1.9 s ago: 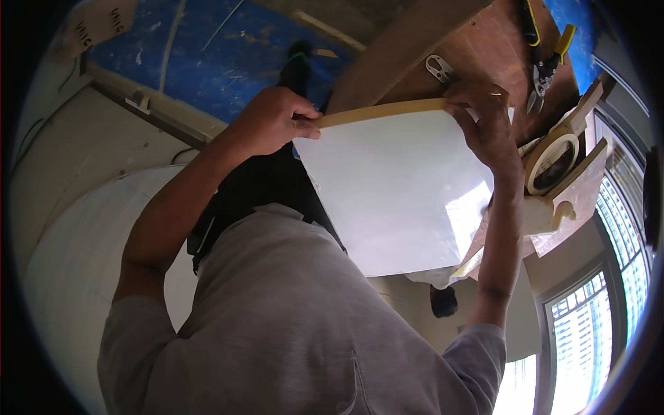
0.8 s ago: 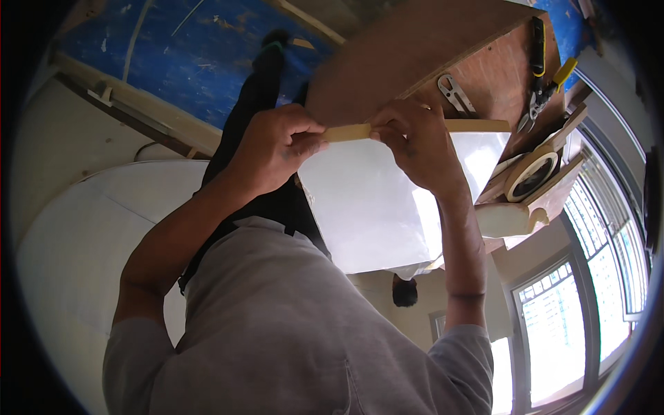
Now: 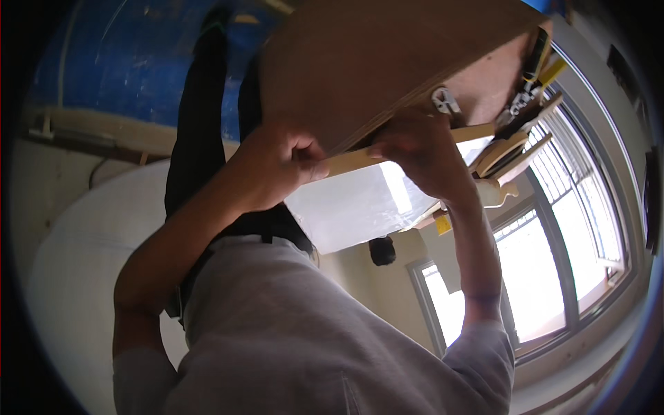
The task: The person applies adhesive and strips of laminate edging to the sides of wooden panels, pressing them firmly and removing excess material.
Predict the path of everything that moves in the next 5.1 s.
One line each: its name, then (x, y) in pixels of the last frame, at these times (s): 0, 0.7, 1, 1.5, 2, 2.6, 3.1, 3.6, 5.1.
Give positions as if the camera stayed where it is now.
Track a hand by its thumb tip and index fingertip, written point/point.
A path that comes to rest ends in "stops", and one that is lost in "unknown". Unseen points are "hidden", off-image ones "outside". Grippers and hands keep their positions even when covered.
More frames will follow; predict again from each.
white laminated wooden panel with printed tan back: (368, 200) (405, 195) (392, 194) (393, 195) (397, 193) (395, 189) (387, 191) (401, 198) (396, 200)
tan laminate edging strip: (361, 159) (401, 133) (396, 134) (397, 130) (399, 126) (384, 132) (384, 131) (388, 134) (375, 134)
left hand: (320, 174)/(316, 166) (325, 177)/(335, 158) (363, 175)/(392, 147) (406, 151)/(425, 129) (398, 145)/(416, 129) (385, 146)/(384, 131) (381, 150)/(389, 139) (377, 158)/(390, 138) (445, 139)/(462, 117)
right hand: (376, 149)/(375, 141) (453, 122)/(494, 119) (451, 118)/(494, 115) (447, 112)/(492, 111) (471, 108)/(464, 105) (485, 108)/(473, 106) (478, 103)/(467, 106) (483, 109)/(473, 102) (461, 131)/(471, 109)

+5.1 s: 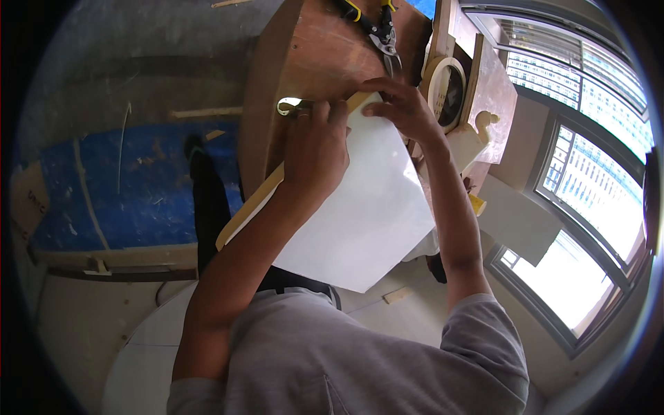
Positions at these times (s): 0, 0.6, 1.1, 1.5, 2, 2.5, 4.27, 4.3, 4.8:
white laminated wooden panel with printed tan back: (342, 210) (344, 205) (344, 206) (347, 202) (350, 201) (346, 199) (352, 187) stops
tan laminate edging strip: (285, 169) (284, 161) (285, 161) (288, 160) (288, 160) (285, 161) (296, 161) stops
left hand: (343, 132)/(339, 104) (346, 131)/(347, 100) (345, 132)/(342, 102) (348, 129)/(346, 95) (346, 126)/(348, 94) (343, 134)/(339, 96) (349, 137)/(355, 105) stops
right hand: (364, 114)/(360, 89) (351, 100)/(362, 87) (362, 91)/(362, 86) (351, 98)/(365, 90) (353, 96)/(363, 88) (365, 89)/(361, 93) (375, 109)/(363, 93) (374, 109)/(363, 93) (367, 106)/(359, 92)

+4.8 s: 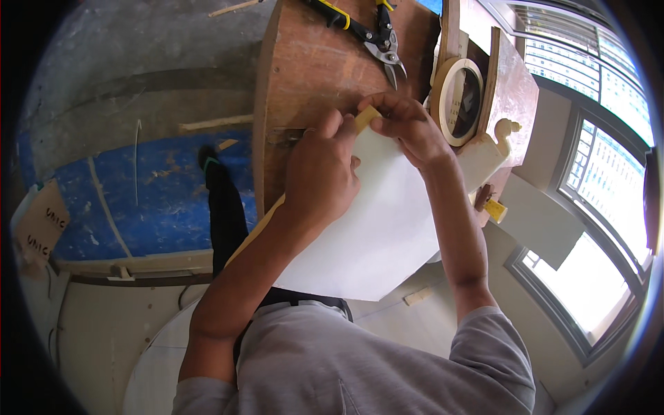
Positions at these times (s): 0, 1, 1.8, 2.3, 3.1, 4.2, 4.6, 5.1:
white laminated wooden panel with printed tan back: (353, 218) (356, 219) (359, 221) (357, 220) (356, 219) (342, 226) (339, 226) (330, 236)
tan laminate edging strip: (288, 193) (361, 117) (358, 121) (365, 112) (306, 172) (318, 158) (311, 162) (290, 196)
left hand: (349, 161)/(353, 123) (354, 142)/(354, 122) (361, 141)/(353, 116) (358, 129)/(351, 117) (348, 147)/(351, 111) (331, 154)/(318, 126) (323, 167)/(311, 167) (296, 215)/(285, 194)
right hand: (368, 126)/(360, 108) (368, 125)/(356, 108) (372, 125)/(357, 99) (358, 117)/(373, 85) (410, 106)/(406, 76) (408, 101)/(398, 88) (384, 109)/(380, 96) (353, 111)/(364, 107)

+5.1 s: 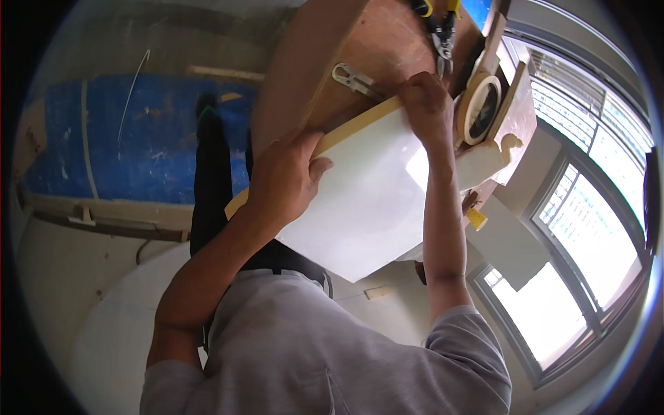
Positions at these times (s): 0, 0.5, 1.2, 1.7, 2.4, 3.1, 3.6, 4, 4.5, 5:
white laminated wooden panel with printed tan back: (353, 192) (334, 207) (334, 220) (336, 221) (342, 224) (358, 212) (357, 210) (343, 207) (334, 210) (359, 193)
tan laminate edging strip: (322, 144) (303, 159) (313, 149) (310, 150) (312, 147) (319, 135) (311, 142) (302, 156) (299, 167) (308, 151)
left hand: (326, 163)/(321, 138) (263, 204)/(259, 181) (254, 213)/(247, 196) (254, 211)/(244, 204) (240, 206)/(243, 192) (244, 201)/(240, 191) (269, 185)/(267, 166) (269, 173)/(274, 173) (275, 179)/(277, 181) (293, 174)/(289, 157)
right hand: (401, 85)/(408, 85) (324, 167)/(319, 142) (270, 202)/(252, 192) (269, 203)/(258, 188) (270, 193)/(250, 190) (269, 186)/(258, 174) (302, 176)/(299, 141) (305, 151)/(302, 147) (307, 154)/(305, 147) (307, 222)/(345, 177)

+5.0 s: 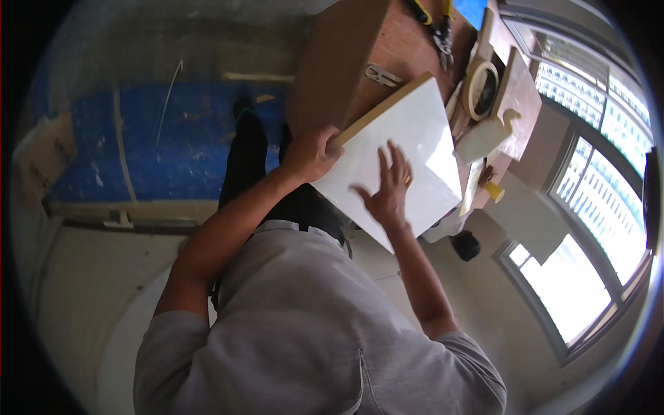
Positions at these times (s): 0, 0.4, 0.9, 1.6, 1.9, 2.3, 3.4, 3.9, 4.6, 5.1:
white laminated wooden panel with printed tan back: (392, 161) (399, 164) (466, 226) (490, 181) (489, 189) (492, 191) (485, 188) (484, 195) (485, 204) (466, 182)
tan laminate edging strip: (351, 131) (346, 117) (420, 169) (468, 97) (486, 123) (489, 131) (463, 126) (480, 145) (472, 150) (458, 133)
left hand: (341, 148)/(336, 136) (330, 140)/(323, 137) (440, 148)/(422, 171) (450, 116)/(454, 84) (439, 122)/(442, 99) (431, 121)/(439, 102) (441, 119)/(448, 112) (455, 138)/(462, 125) (507, 173)/(521, 164) (408, 118)/(410, 104)
right hand: (352, 187)/(381, 148) (353, 209)/(362, 182) (462, 256)/(475, 246) (522, 199)/(534, 181) (526, 204)/(565, 179) (518, 175)/(569, 147) (471, 141)/(466, 138) (527, 192)/(552, 160) (525, 183)/(533, 173) (530, 183)/(537, 178)

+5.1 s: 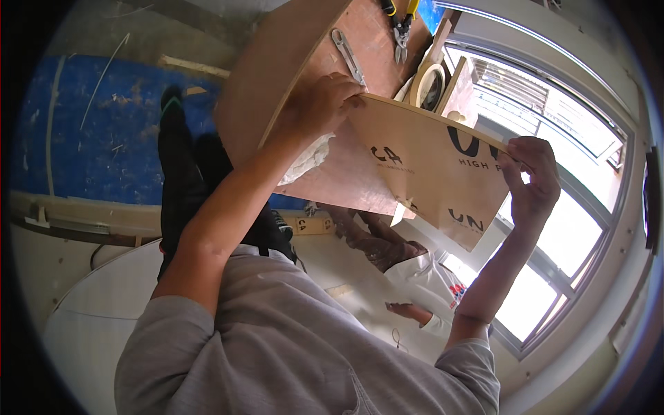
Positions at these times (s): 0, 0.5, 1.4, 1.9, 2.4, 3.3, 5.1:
white laminated wooden panel with printed tan back: (427, 164) (430, 161) (438, 167) (439, 171) (435, 169) (467, 189) (287, 134)
tan laminate edging strip: (420, 111) (424, 111) (432, 114) (435, 113) (420, 106) (480, 104) (178, 42)
left hand: (359, 101)/(364, 87) (358, 98)/(370, 92) (402, 113)/(408, 102) (400, 108)/(400, 101) (351, 95)/(350, 89) (427, 145)/(422, 109) (172, 90)/(179, 80)
right hand: (500, 159)/(511, 149) (503, 150)/(510, 147) (498, 149)/(507, 145) (495, 144)/(505, 141) (495, 144)/(515, 122) (487, 243)/(498, 219) (325, 84)/(330, 69)

